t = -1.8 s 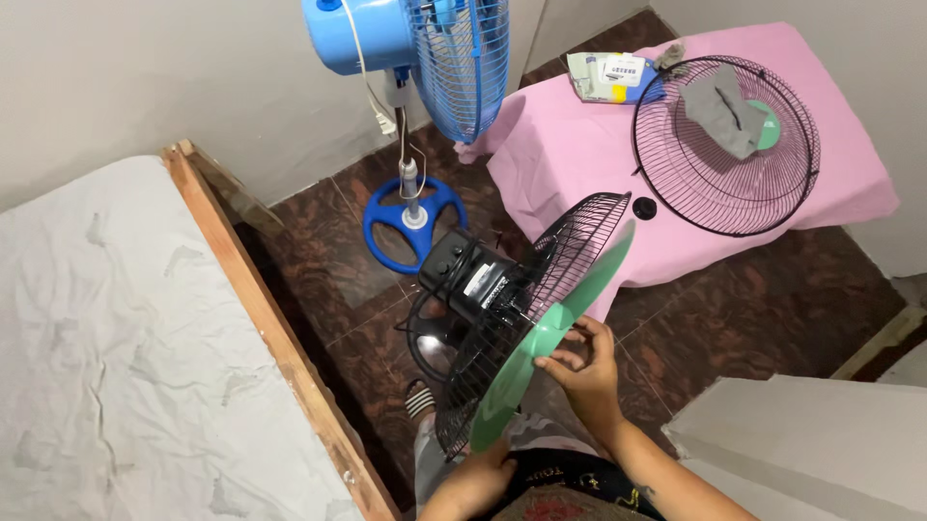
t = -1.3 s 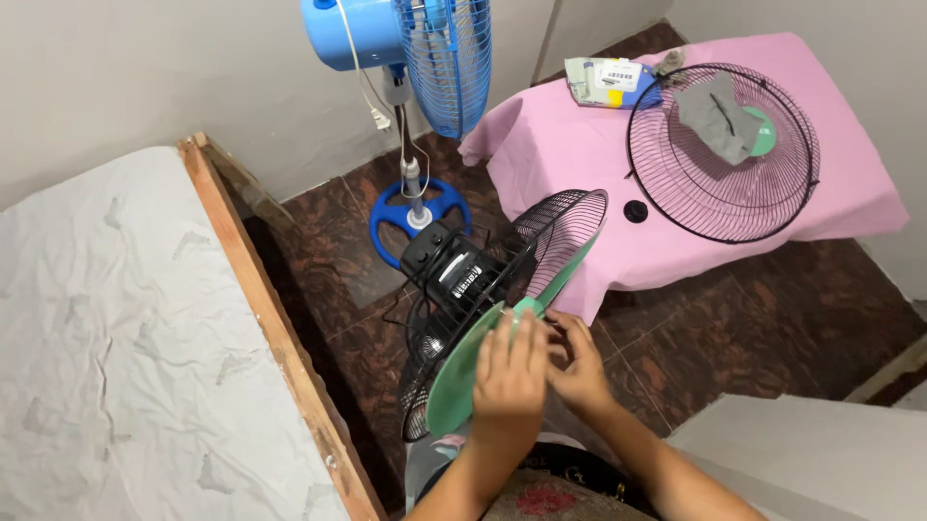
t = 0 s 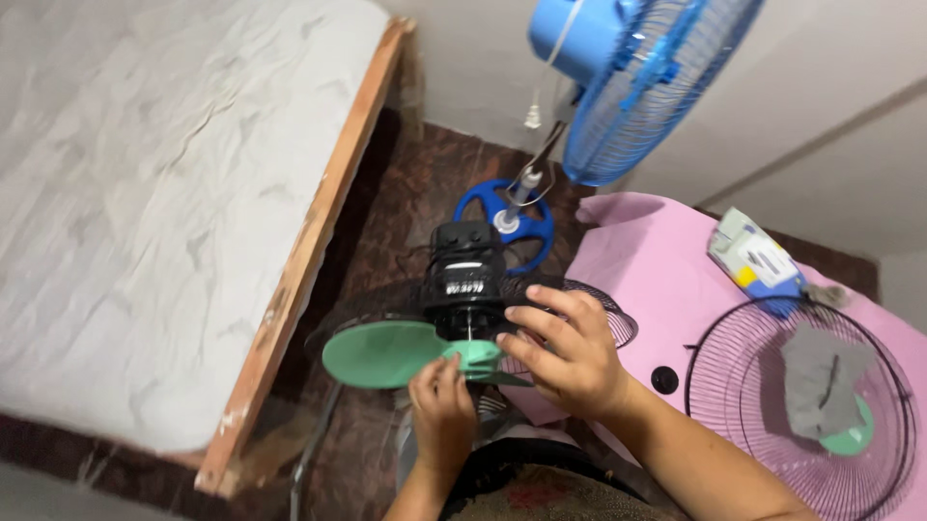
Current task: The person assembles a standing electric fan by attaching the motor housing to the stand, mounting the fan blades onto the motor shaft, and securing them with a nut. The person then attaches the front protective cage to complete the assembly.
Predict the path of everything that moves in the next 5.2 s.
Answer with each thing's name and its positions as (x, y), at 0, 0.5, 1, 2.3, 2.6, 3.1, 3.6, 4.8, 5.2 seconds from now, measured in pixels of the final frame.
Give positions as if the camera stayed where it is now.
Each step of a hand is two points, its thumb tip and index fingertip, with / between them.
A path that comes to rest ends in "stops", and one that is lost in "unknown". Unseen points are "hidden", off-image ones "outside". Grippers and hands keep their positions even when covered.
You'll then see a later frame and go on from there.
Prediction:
green fan blade: (474, 359) (479, 371) (481, 366) (443, 364) (443, 348) (441, 330) (451, 331) (443, 317) (437, 315)
black standing fan with rear cage: (468, 292) (477, 289) (469, 281) (492, 289) (485, 294) stops
left hand: (458, 379)/(455, 355) (500, 367)/(456, 343) (484, 365)/(448, 338) (469, 356)/(414, 322) (462, 352)/(421, 318) (444, 358)/(407, 322) (450, 355)/(421, 322) (404, 317)/(411, 304) (423, 322)/(414, 314)
right hand: (519, 337)/(505, 335) (548, 356)/(529, 343) (602, 324)/(567, 291) (547, 429)/(525, 404) (529, 463)/(509, 417) (510, 470)/(492, 428) (523, 441)/(501, 397) (469, 465)/(454, 418) (467, 462)/(453, 416)

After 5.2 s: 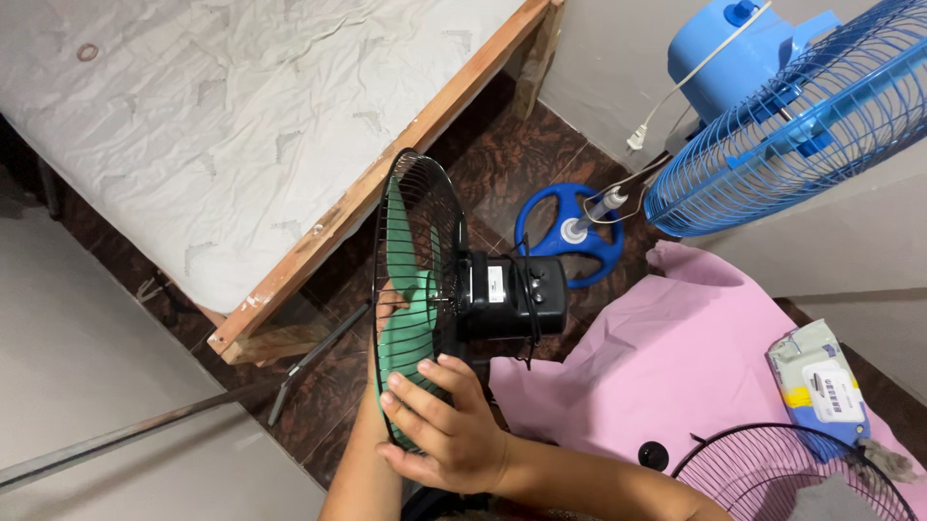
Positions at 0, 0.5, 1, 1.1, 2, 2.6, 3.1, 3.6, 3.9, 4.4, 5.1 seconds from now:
green fan blade: (410, 301) (417, 306) (393, 328) (386, 334) (182, 440) (182, 440) (379, 375) (407, 365) (428, 344) (444, 328) (450, 321)
black standing fan with rear cage: (478, 297) (480, 298) (474, 301) (472, 301) (449, 286) (454, 290) (462, 284) (480, 251) stops
left hand: (420, 298)/(414, 287) (434, 306)/(418, 288) (405, 294)/(412, 277) (413, 307)/(408, 280) (353, 239)/(343, 192) (345, 280)/(343, 257) (445, 348)/(453, 316) (459, 343)/(459, 303) (469, 326)/(468, 286) (468, 318)/(474, 276) (465, 311)/(481, 262)
right hand: (383, 448)/(385, 401) (394, 448)/(398, 404) (395, 449)/(403, 405) (400, 448)/(406, 405) (432, 390)/(438, 366) (518, 336)/(522, 312) (508, 343)/(522, 326) (464, 365)/(488, 349) (487, 336)/(509, 318) (487, 323)/(511, 299) (490, 320)/(513, 300)

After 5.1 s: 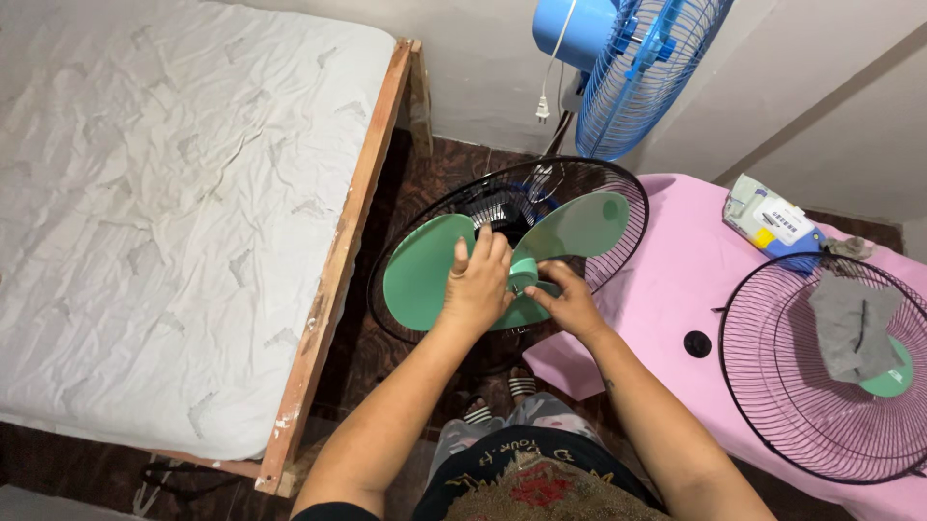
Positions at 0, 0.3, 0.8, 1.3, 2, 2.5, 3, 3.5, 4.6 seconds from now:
green fan blade: (520, 274) (522, 271) (530, 259) (536, 254) (543, 267) (552, 281) (552, 281) (516, 285) (490, 276)
black blade nut: (697, 344) (697, 344) (697, 344) (697, 344) (697, 344) (689, 327) (688, 323) (526, 300) (511, 297)
left hand: (506, 291)/(501, 239) (507, 287)/(500, 245) (503, 267)/(503, 238) (508, 272)/(507, 237) (523, 306)/(524, 267) (565, 365)/(563, 333) (536, 332)/(517, 302) (493, 315)/(485, 279) (501, 315)/(483, 278)
right hand: (528, 291)/(536, 267) (529, 290)/(530, 271) (531, 286)/(533, 266) (533, 285)/(539, 263) (548, 305)/(554, 273) (683, 345)/(682, 320) (687, 332)/(698, 315) (519, 313)/(538, 302) (517, 299)/(514, 306)

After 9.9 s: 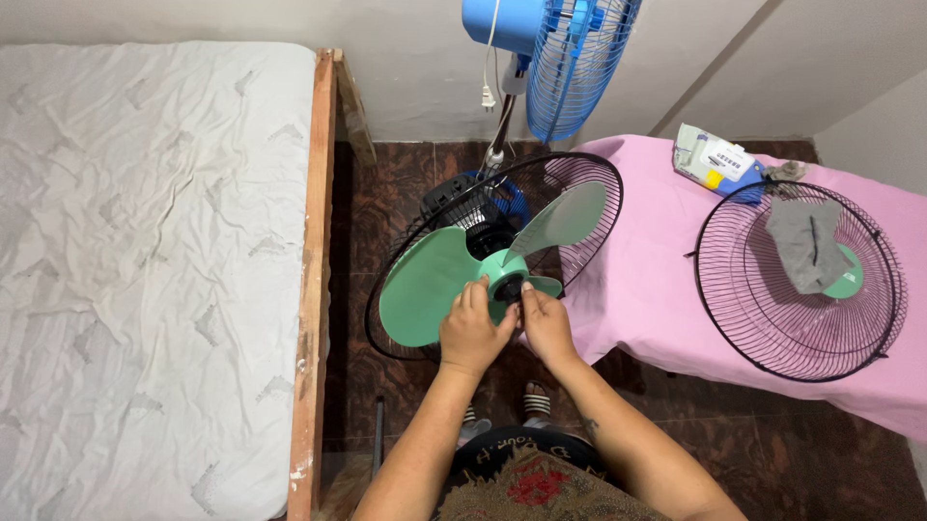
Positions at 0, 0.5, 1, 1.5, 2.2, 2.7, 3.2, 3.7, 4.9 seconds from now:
right hand: (524, 286)/(513, 310) (518, 289)/(525, 295) (503, 303)/(519, 288) (508, 302)/(514, 287) (516, 304)/(530, 280) (523, 317)/(535, 287) (519, 324)/(522, 287) (516, 325)/(522, 282) (509, 328)/(512, 289)

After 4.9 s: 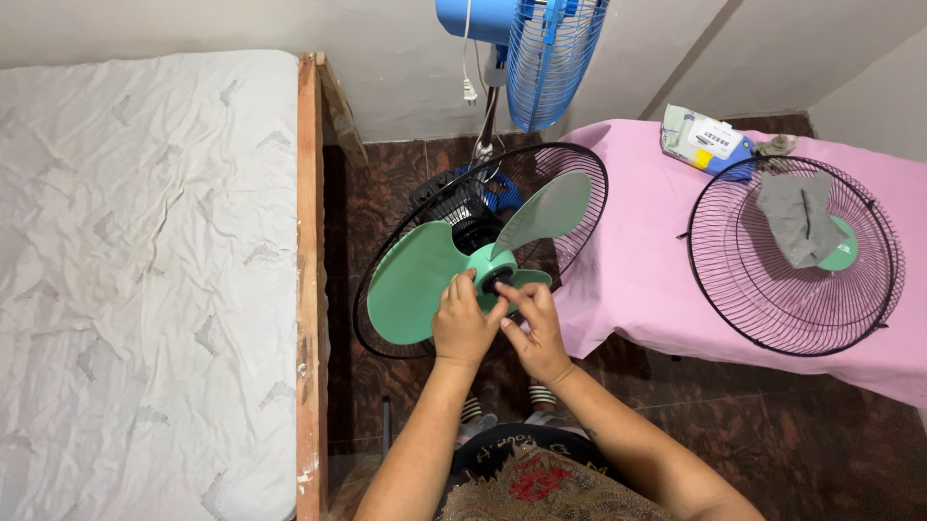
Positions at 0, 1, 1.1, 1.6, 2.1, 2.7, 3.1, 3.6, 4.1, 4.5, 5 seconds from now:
left hand: (504, 295)/(473, 272) (505, 294)/(474, 273) (506, 293)/(475, 273) (506, 293)/(474, 272) (504, 298)/(475, 273) (504, 293)/(475, 274) (507, 298)/(475, 273) (488, 304)/(480, 273) (478, 304)/(473, 283) (481, 292)/(464, 268) (478, 282)/(469, 295)
right hand: (503, 324)/(503, 286) (506, 315)/(511, 279) (508, 310)/(513, 278) (505, 312)/(507, 281) (500, 317)/(503, 286) (507, 311)/(509, 282) (523, 293)/(515, 290) (507, 285)/(498, 304) (495, 298)/(521, 295) (493, 301)/(518, 295) (518, 280)/(492, 306)

